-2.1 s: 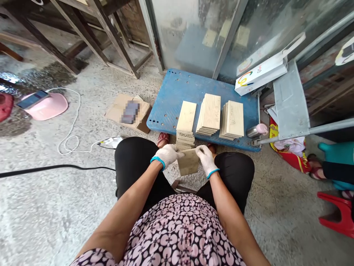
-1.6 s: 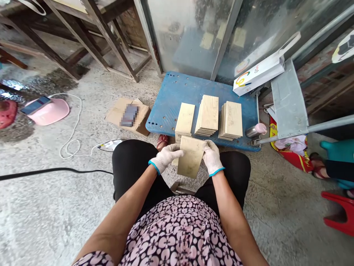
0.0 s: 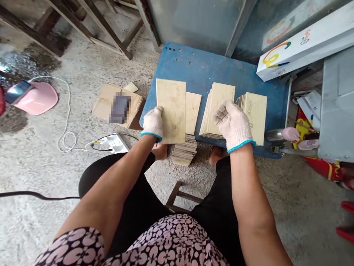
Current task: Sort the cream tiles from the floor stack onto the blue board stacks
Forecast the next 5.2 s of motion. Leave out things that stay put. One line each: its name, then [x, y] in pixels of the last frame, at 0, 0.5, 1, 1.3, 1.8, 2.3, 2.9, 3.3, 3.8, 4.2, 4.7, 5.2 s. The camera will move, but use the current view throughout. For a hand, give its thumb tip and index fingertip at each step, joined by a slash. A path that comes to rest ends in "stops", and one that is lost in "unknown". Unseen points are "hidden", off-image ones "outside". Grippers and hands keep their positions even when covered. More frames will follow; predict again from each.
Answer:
cream rectangular tile: [171, 111] [188, 105] [189, 110] [188, 111] [189, 111] [189, 111] [190, 111] [189, 112] [189, 110] [190, 107] stops
left hand: [160, 108]/[161, 114] [179, 100]/[179, 104] [181, 105]/[182, 110] [182, 107]/[180, 113] [189, 111]/[180, 110] [199, 117]/[183, 103] [198, 118]/[183, 100] [197, 123]/[182, 107] [197, 122]/[182, 106] [198, 118]/[183, 103] [198, 119]/[183, 103] [195, 125]/[185, 109]
right hand: [228, 100]/[226, 106] [227, 102]/[226, 108] [224, 103]/[223, 109] [223, 102]/[223, 109] [222, 101]/[222, 110] [223, 101]/[223, 110] [219, 102]/[219, 111] [219, 102]/[220, 112] [220, 103]/[220, 111] [218, 102]/[219, 111] [219, 104]/[220, 110] [222, 100]/[221, 109]

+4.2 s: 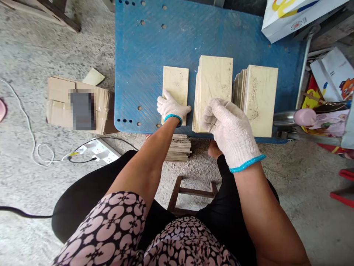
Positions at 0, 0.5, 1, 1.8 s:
left hand: [189, 108]/[164, 90] [188, 109]/[165, 90] [186, 118]/[170, 98] [188, 116]/[166, 101]

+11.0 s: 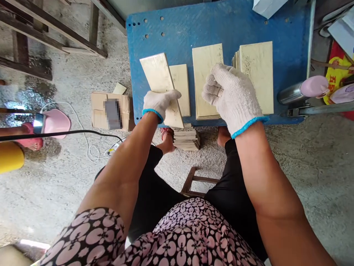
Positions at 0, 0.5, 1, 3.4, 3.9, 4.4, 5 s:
cream rectangular tile: [161, 89] [174, 89] stops
left hand: [179, 96]/[170, 96] [188, 89]/[172, 89] [191, 87]/[178, 88] unknown
right hand: [212, 55]/[217, 73] [223, 68]/[229, 83] [225, 75]/[227, 88] [199, 72]/[202, 77] [201, 70]/[203, 78] [201, 67]/[206, 77] [201, 72]/[204, 78]

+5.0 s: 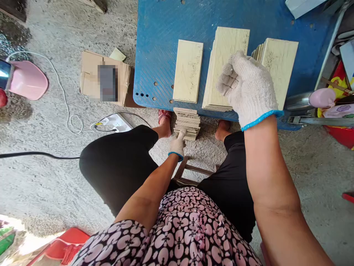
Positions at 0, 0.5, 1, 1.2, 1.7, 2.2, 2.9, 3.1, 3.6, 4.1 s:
cream rectangular tile: hidden [186, 142] [185, 143] [185, 143] [184, 144] [187, 141] [196, 145] [197, 143] [197, 147] [170, 98]
left hand: [185, 129]/[184, 135] [183, 142]/[178, 137] unknown
right hand: [235, 53]/[236, 60] [239, 49]/[243, 60] [245, 48]/[245, 60] [242, 49]/[243, 60] [239, 50]/[239, 60] [237, 52]/[237, 61] [234, 53]/[237, 64] [235, 50]/[236, 66] [240, 48]/[239, 63] [244, 44]/[241, 61]

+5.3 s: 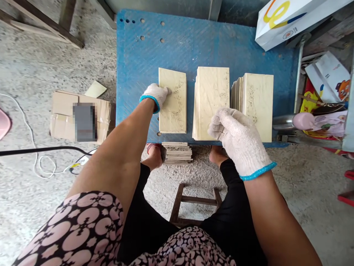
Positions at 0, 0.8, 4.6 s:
cream rectangular tile: hidden [172, 104] [187, 130]
right hand: [218, 108]/[220, 117] [217, 109]/[218, 119] [223, 117]/[227, 120]

